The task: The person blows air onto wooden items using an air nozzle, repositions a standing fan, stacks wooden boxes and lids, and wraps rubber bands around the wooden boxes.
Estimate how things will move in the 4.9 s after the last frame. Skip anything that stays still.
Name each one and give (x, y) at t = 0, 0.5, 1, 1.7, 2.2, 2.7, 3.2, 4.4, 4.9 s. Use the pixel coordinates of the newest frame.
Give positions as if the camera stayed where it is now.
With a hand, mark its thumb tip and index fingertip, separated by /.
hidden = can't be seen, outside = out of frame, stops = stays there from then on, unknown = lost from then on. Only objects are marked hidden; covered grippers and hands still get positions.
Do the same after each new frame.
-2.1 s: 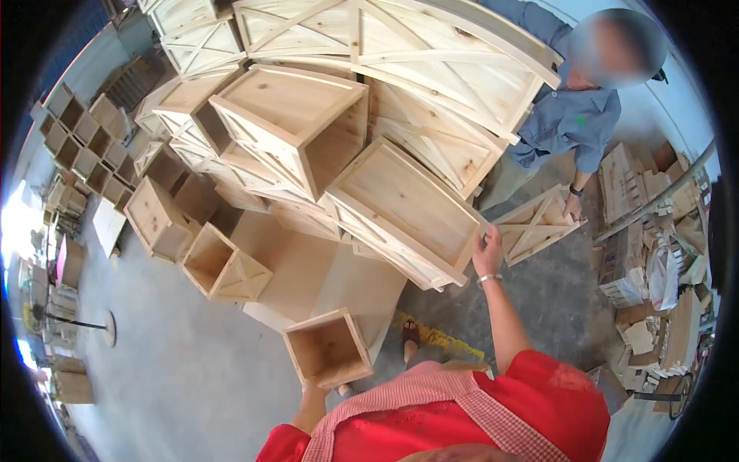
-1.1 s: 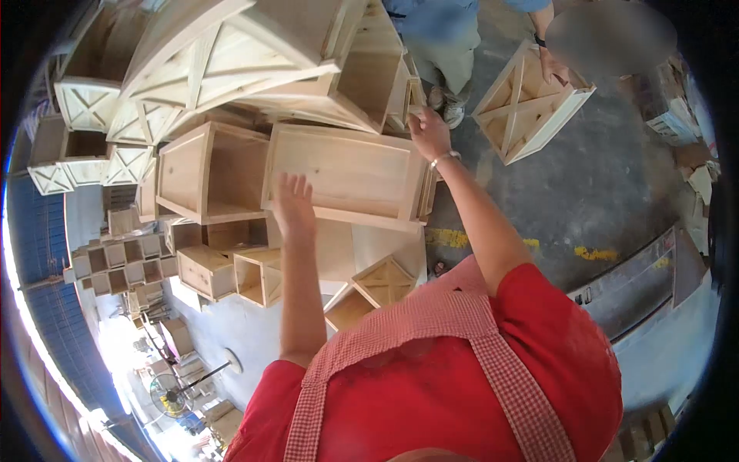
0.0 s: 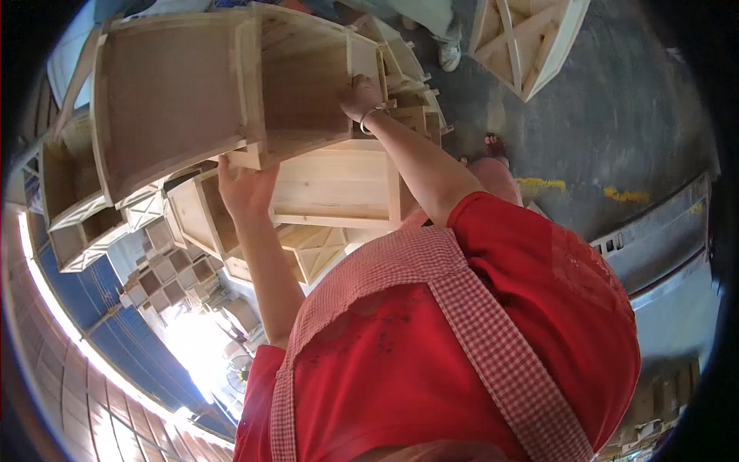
wooden box with X-braced sides: (312, 90) (303, 86) (316, 96) (312, 65) (305, 67) (278, 73) (256, 69) (250, 70) (245, 92)
left hand: (223, 159)/(244, 141) (223, 158)/(238, 143) (222, 160)/(234, 141) (216, 129)/(229, 116) (210, 111)/(224, 98) (221, 110)/(231, 102) (226, 95)/(238, 92) (242, 98)/(254, 91) (236, 110)/(247, 105)
right hand: (345, 89)/(354, 85) (340, 86)/(352, 86) (335, 85)/(351, 85) (329, 60)/(343, 57) (329, 44)/(337, 42) (341, 34)/(348, 33) (382, 68)/(382, 61) (408, 63)/(414, 69) (415, 76)/(420, 84)

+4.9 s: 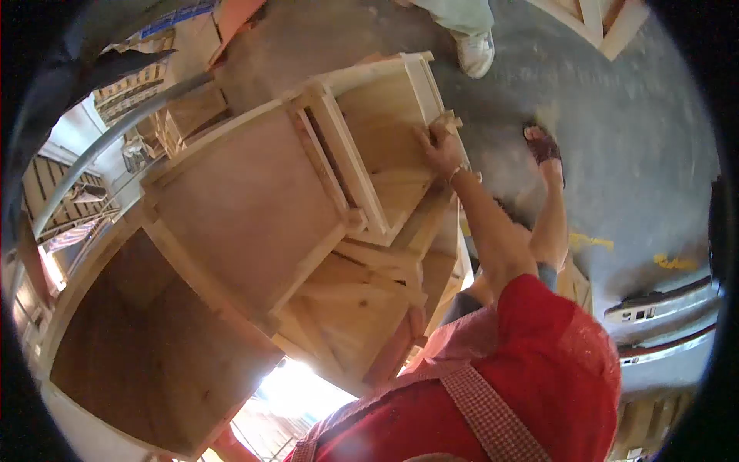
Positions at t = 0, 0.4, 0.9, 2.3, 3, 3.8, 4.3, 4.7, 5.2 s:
wooden box with X-braced sides: (395, 344) (395, 344) (395, 344) (395, 344) (395, 344) (395, 344) (398, 346) (390, 346) (359, 385)
wooden box with plain framed panel: (323, 333) (323, 333) (323, 333) (323, 333) (323, 333) (296, 305) (311, 311) stops
wooden box with X-braced sides: (156, 341) (161, 336) (169, 327) (191, 332) (191, 332) (191, 332) hidden hidden hidden
left hand: (167, 404)/(169, 379) (179, 413)/(179, 389) (183, 410)/(186, 386) (208, 436)/(211, 411) (306, 386)/(324, 366) (317, 372)/(322, 354) (404, 364)/(401, 358) (383, 365)/(383, 361) (340, 408)/(341, 403)
right hand: (417, 133)/(428, 139) (419, 136)/(430, 120) (329, 169)/(357, 169) outside (335, 425)/(359, 427) (342, 369)/(327, 375) (398, 402)/(401, 395) (393, 378)/(397, 371) (362, 398)/(376, 395)

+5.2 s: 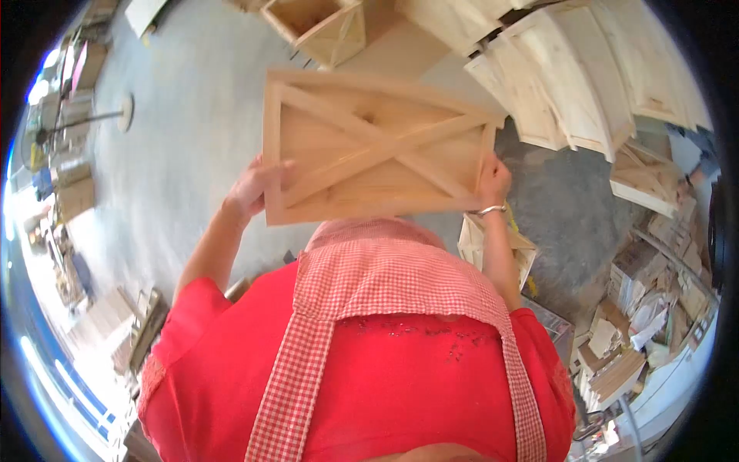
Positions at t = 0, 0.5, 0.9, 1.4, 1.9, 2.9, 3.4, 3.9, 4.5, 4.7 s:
wooden box with X-braced sides: (379, 148) (434, 174) (447, 140) (439, 128) (436, 133) (426, 127) stops
left hand: (287, 169)/(292, 158) (384, 145)/(389, 135) (418, 90)/(412, 90) (425, 88)/(411, 86) (406, 123)/(403, 122) (280, 100)/(304, 94) (184, 121)/(189, 118) (169, 132)/(174, 131) (167, 26)/(172, 26) (167, 11)/(171, 12)
right hand: (489, 156)/(485, 169) (495, 222)/(494, 231) (491, 188)/(489, 196) (479, 164)/(478, 173) (454, 158)/(458, 161) (323, 57)/(328, 59) (222, 15)/(229, 10) (178, 34)/(184, 31) outside outside

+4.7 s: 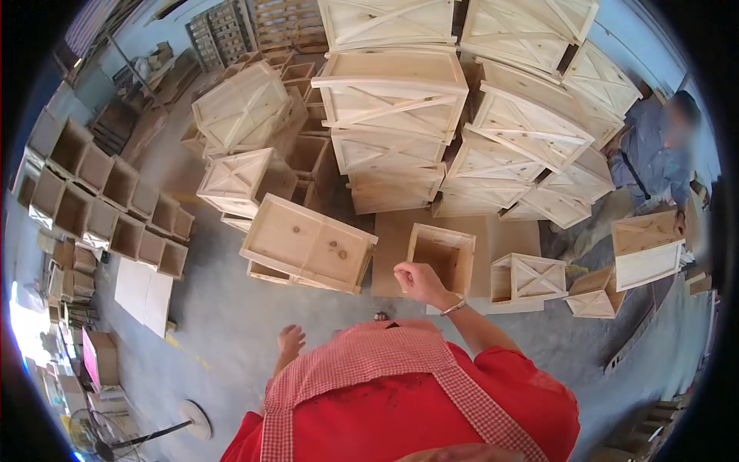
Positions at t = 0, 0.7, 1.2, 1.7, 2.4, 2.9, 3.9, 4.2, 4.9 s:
wooden box with dark knots: (309, 244) (309, 244) (309, 244) (309, 244) (313, 253) (294, 299) (307, 383) (329, 386) (464, 362)
left hand: (300, 328)/(298, 326) (295, 235)/(292, 223) (294, 244)/(296, 230) (292, 244)/(295, 233) (262, 226)/(256, 233) (233, 293)/(237, 283) (247, 392)/(254, 378) (256, 395)/(264, 379) (484, 372)/(480, 367)
right hand: (400, 276)/(400, 273) (375, 84)/(381, 71) (377, 90)/(386, 76) (379, 102)/(387, 85) (352, 264)/(361, 268) (377, 297)/(378, 304) (362, 395)/(363, 396) (532, 431)/(535, 432) (476, 385)/(481, 382)

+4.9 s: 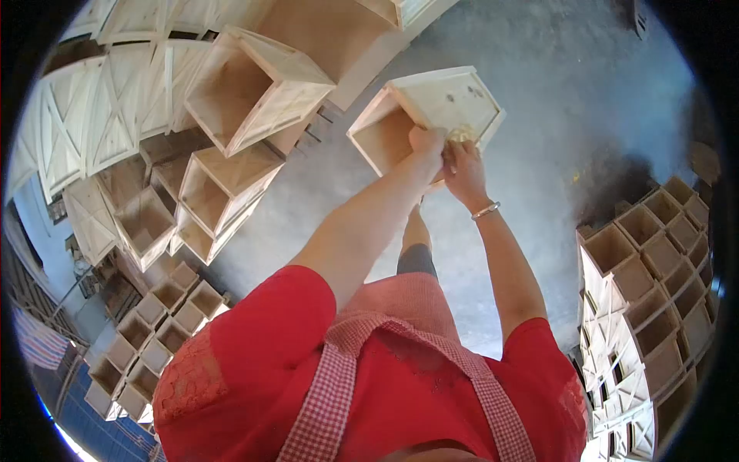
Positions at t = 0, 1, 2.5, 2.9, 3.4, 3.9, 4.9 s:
wooden box with dark knots: (425, 125) (493, 102) stops
wooden box with X-braced sides: (254, 89) (254, 89) (254, 89) (242, 85) (312, 203) (340, 219) (346, 223)
bunch of yellow rubber bands: (462, 136) (552, 124) (356, 164) (413, 191) (350, 166) (387, 191) (295, 261)
left hand: (445, 126)/(436, 122) (206, 111)/(190, 112) (287, 102)/(309, 118) (251, 109)/(264, 107) (319, 243)/(324, 235) (361, 250)/(353, 232) (312, 245)/(321, 219)
right hand: (445, 160)/(449, 147) (549, 120)/(556, 131) (371, 185)/(381, 181) (382, 177)/(382, 169) (339, 184)/(350, 183) (373, 197)/(381, 199) (285, 275)/(290, 275)

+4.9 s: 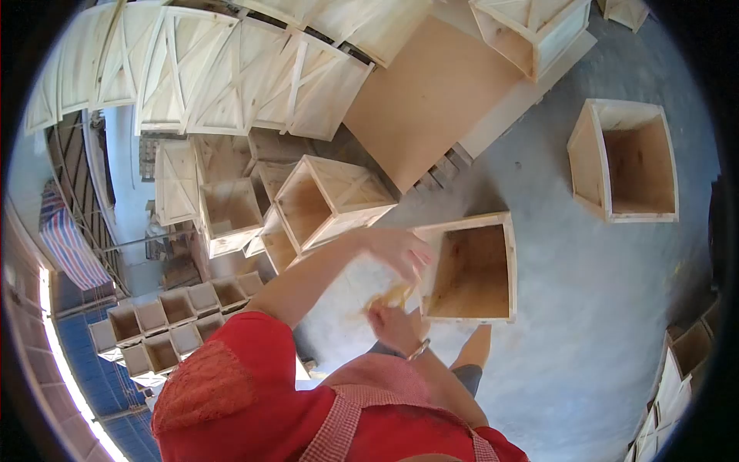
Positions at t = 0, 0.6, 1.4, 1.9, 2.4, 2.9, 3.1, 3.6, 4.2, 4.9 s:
wooden box with X-braced sides: (466, 269) (456, 279) (298, 384) (303, 373) (344, 361) (465, 233) (495, 229) (542, 216) stops
wooden box with X-braced sides: (328, 201) (328, 201) (328, 201) (328, 201) (328, 201) (328, 201) (328, 201) (328, 201) (362, 269) (366, 303)
bunch of yellow rubber bands: (388, 300) (544, 337) (427, 383) (342, 397) (620, 377) (486, 423) (462, 397) (426, 274) (373, 230) (383, 275)
left hand: (419, 284)/(436, 259) (448, 299)/(445, 283) (239, 401)/(249, 384) (248, 396)/(258, 379) (253, 387)/(266, 366) (504, 231)/(494, 233) (541, 223)/(534, 221) (308, 226)/(337, 230) (374, 297)/(380, 292) (360, 280)/(363, 277)
right hand: (371, 312)/(376, 315) (542, 337)/(539, 334) (663, 371)/(666, 373) (320, 394)/(325, 395) (633, 351)/(638, 355) (496, 424)/(497, 414) (475, 407)/(480, 388) (421, 307)/(411, 307) (360, 253)/(371, 253) (385, 292)/(391, 298)

